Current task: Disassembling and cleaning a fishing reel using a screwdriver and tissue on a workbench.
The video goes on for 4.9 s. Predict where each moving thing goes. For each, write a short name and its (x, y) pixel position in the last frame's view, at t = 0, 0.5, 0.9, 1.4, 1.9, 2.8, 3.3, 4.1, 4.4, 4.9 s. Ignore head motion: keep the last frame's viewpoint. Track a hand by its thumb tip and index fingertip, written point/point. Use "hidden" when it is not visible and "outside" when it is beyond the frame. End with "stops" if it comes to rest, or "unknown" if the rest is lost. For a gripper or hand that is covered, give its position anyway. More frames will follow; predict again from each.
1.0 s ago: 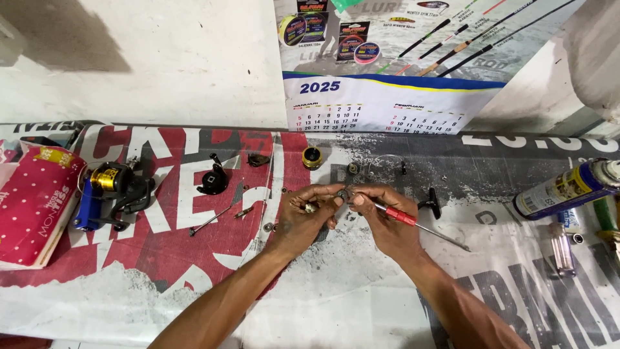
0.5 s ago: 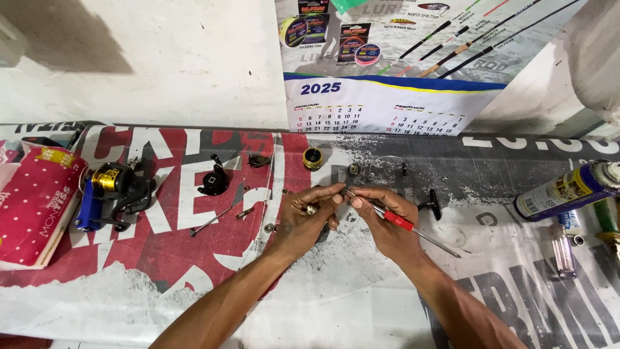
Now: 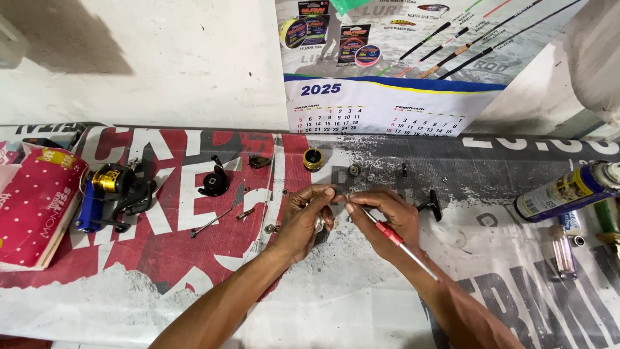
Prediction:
red-handled screwdriver: (393, 237) (390, 241) (393, 242) (397, 246) (396, 247) (399, 240) stops
brass pinion with bearing: (318, 223) (307, 206) (311, 211) (316, 214) stops
left hand: (330, 190)/(338, 188) (336, 195)/(340, 190) (340, 200)/(345, 191) (344, 201)/(347, 192) (347, 206)/(347, 193) (345, 205)/(346, 194) (348, 199)/(347, 198) (350, 193)/(344, 207) (352, 203)/(349, 207) (349, 204)/(345, 206)
right hand: (348, 207)/(352, 201) (349, 210)/(352, 205) (353, 214)/(357, 206) (354, 213)/(359, 210) (354, 213)/(360, 211) (350, 213)/(357, 212) (357, 213)/(361, 213) (356, 212)/(359, 211) (359, 211)/(362, 211) (354, 215)/(357, 213)

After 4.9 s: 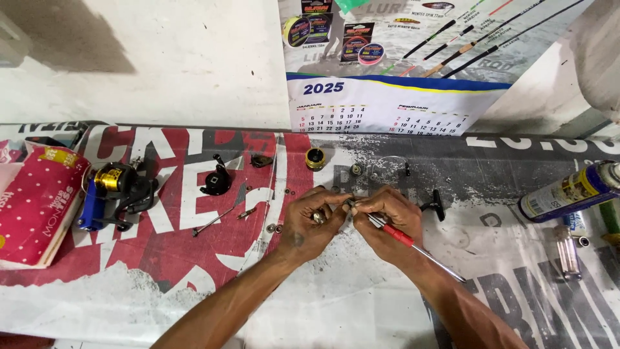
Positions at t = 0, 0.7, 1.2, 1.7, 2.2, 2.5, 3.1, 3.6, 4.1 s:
red-handled screwdriver: (406, 239) (408, 237) (408, 237) (407, 238) (412, 228) (415, 222) (413, 218) (410, 219) (407, 221)
brass pinion with bearing: (318, 216) (317, 216) (317, 215) (318, 216) (317, 216) (309, 206) (310, 207) (312, 209) (314, 212)
left hand: (351, 203)/(347, 205) (351, 205)/(346, 213) (352, 206)/(345, 217) (360, 196)/(344, 212) (352, 202)/(348, 194) (340, 197)/(340, 186) (341, 199)/(341, 188) (342, 198)/(342, 190) (341, 197)/(343, 196)
right hand: (355, 214)/(359, 212) (356, 210)/(359, 210) (357, 210)/(360, 210) (355, 211)/(359, 210) (361, 204)/(366, 197) (354, 197)/(360, 197) (354, 199)/(357, 197) (354, 200)/(358, 199) (352, 205)/(356, 201)

